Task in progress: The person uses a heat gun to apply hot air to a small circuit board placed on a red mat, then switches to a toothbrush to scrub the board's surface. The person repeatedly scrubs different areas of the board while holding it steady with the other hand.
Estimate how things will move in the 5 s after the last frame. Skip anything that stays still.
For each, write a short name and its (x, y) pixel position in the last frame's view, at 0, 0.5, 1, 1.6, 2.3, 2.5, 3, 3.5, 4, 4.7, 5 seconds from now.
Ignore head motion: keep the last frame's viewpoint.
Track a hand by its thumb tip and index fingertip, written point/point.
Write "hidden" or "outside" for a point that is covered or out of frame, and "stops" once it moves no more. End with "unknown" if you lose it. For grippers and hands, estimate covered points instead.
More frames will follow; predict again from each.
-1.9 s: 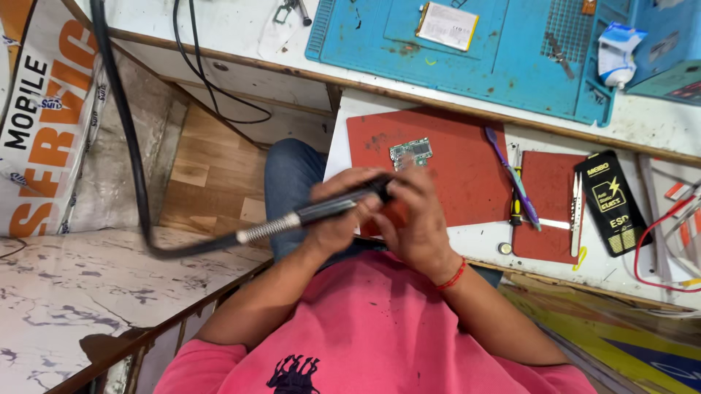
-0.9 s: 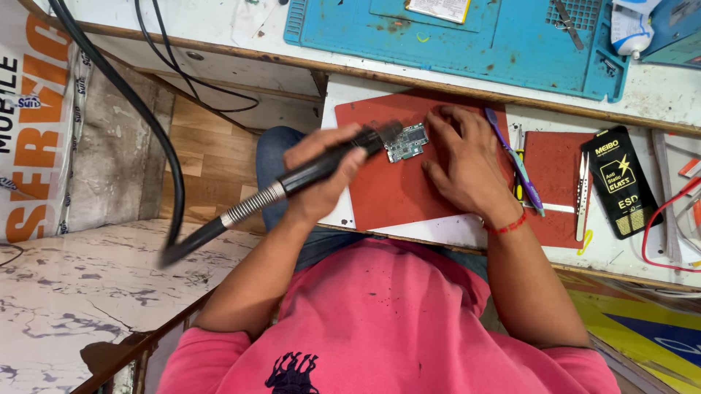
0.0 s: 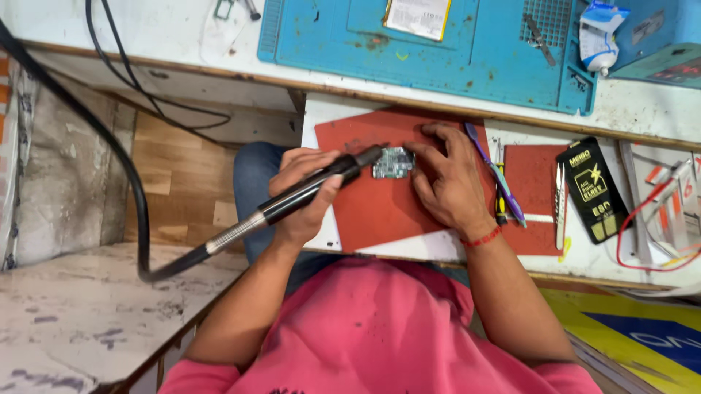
black heat gun: (303, 193) (307, 205) (313, 215) (299, 208) (300, 209) (297, 205) (297, 211) (311, 213) (313, 218) (311, 224) (308, 225)
small green circuit board: (393, 162) (393, 170) (390, 174) (394, 181) (389, 177) (390, 177) (387, 170) (395, 162) (398, 178) (391, 174) (390, 176)
left hand: (343, 173)/(334, 155) (345, 200)/(338, 176) (350, 205)/(343, 186) (336, 194)/(329, 175) (338, 199)/(332, 181) (333, 190)/(324, 169) (338, 200)/(329, 178) (349, 206)/(343, 183) (350, 211)/(345, 191) (344, 207)/(336, 185) (345, 216)/(339, 194)

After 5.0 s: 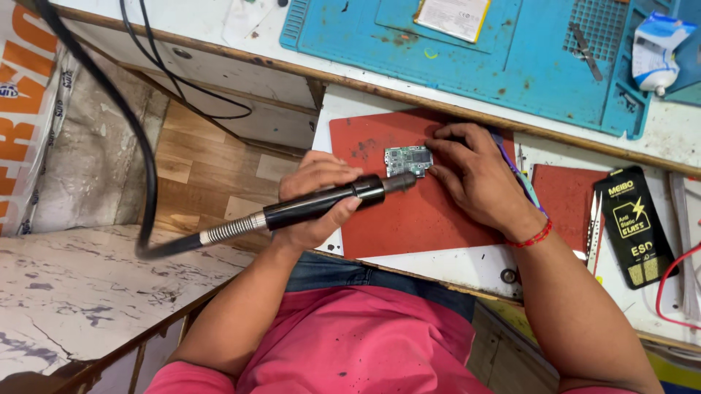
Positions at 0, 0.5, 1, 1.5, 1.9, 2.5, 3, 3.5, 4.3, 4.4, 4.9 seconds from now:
black heat gun: (318, 205) (321, 213) (321, 201) (317, 198) (317, 197) (314, 193) (313, 190) (306, 181) (316, 203) (322, 201) (303, 197)
left hand: (356, 200)/(354, 178) (361, 211)/(358, 190) (360, 197)/(354, 173) (356, 196)/(352, 172) (358, 196)/(350, 166) (355, 185)/(347, 163) (354, 181)/(345, 161) (341, 168)/(333, 150) (360, 199)/(352, 175) (365, 199)/(357, 174) (341, 184)/(336, 170)

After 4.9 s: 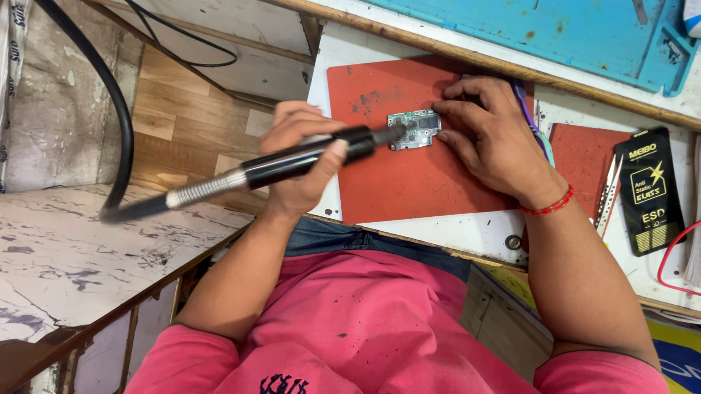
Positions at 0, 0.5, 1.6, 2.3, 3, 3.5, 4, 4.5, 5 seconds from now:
black heat gun: (301, 160) (294, 165) (317, 183) (328, 190) (321, 183) (310, 183) (307, 182) stops
left hand: (343, 145)/(337, 130) (337, 148)/(323, 126) (364, 181)/(352, 149) (375, 194)/(361, 157) (368, 188)/(361, 157) (358, 178)/(349, 151) (358, 179)/(348, 152) (357, 171)/(348, 150) (348, 163)/(335, 140)

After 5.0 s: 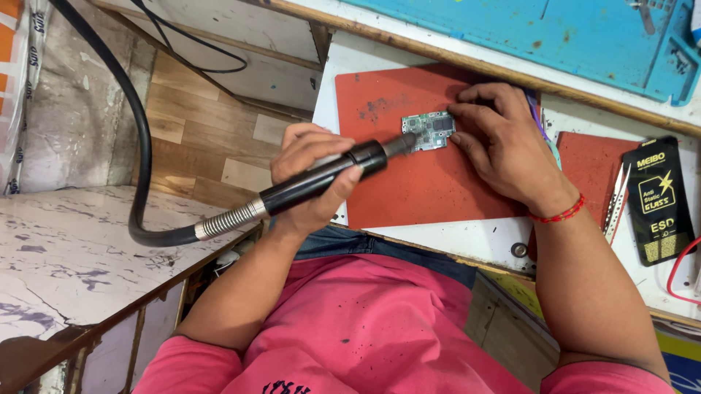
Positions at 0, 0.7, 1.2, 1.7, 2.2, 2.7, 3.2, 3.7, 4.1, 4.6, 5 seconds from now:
black heat gun: (317, 182) (331, 184) (326, 180) (318, 176) (328, 183) (320, 175) (317, 174) (319, 179) (308, 173) (311, 179) (320, 186)
left hand: (358, 168)/(346, 145) (379, 184)/(367, 153) (371, 178)/(361, 147) (367, 173)/(355, 148) (376, 177)/(366, 152) (368, 166)/(354, 141) (363, 160)/(347, 139) (362, 167)/(350, 144) (349, 159)/(334, 137) (357, 167)/(343, 144) (366, 180)/(354, 152)
right hand: (456, 139)/(453, 108) (451, 150)/(446, 118) (453, 147)/(449, 117) (453, 147)/(449, 118) (455, 146)/(450, 119) (455, 144)/(453, 113) (450, 152)/(449, 111) (445, 151)/(450, 111) (450, 151)/(452, 111) stops

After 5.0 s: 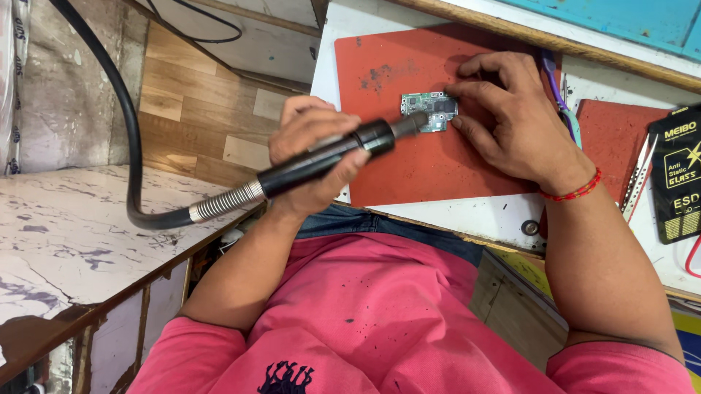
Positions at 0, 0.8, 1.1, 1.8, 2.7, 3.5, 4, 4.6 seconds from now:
black heat gun: (318, 163) (324, 159) (310, 161) (314, 142) (307, 147) (332, 169) (322, 158) (328, 168)
left hand: (365, 156)/(352, 126) (372, 156)/(359, 125) (361, 151)/(346, 125) (360, 133)/(340, 102) (348, 131)/(329, 107) (377, 169)/(368, 138) (368, 152)/(355, 124) (371, 157)/(351, 125)
right hand: (457, 122)/(451, 90) (457, 122)/(453, 91) (461, 111)/(463, 81) (461, 111)/(460, 83) (458, 116)/(455, 83) (459, 122)/(453, 89) stops

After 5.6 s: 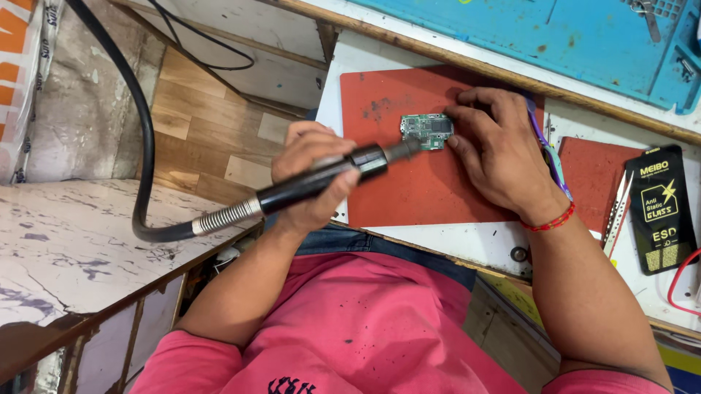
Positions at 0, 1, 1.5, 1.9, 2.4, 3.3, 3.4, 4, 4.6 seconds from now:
black heat gun: (314, 183) (311, 169) (313, 166) (326, 191) (326, 181) (312, 180) (309, 169) (315, 175) (336, 188)
left hand: (356, 177)/(347, 157) (349, 154)/(335, 134) (356, 164)/(344, 138) (372, 192)/(363, 159) (375, 179)/(360, 147) (363, 172)/(346, 147) (351, 156)/(335, 138) (365, 177)/(352, 147) (378, 195)/(369, 163)

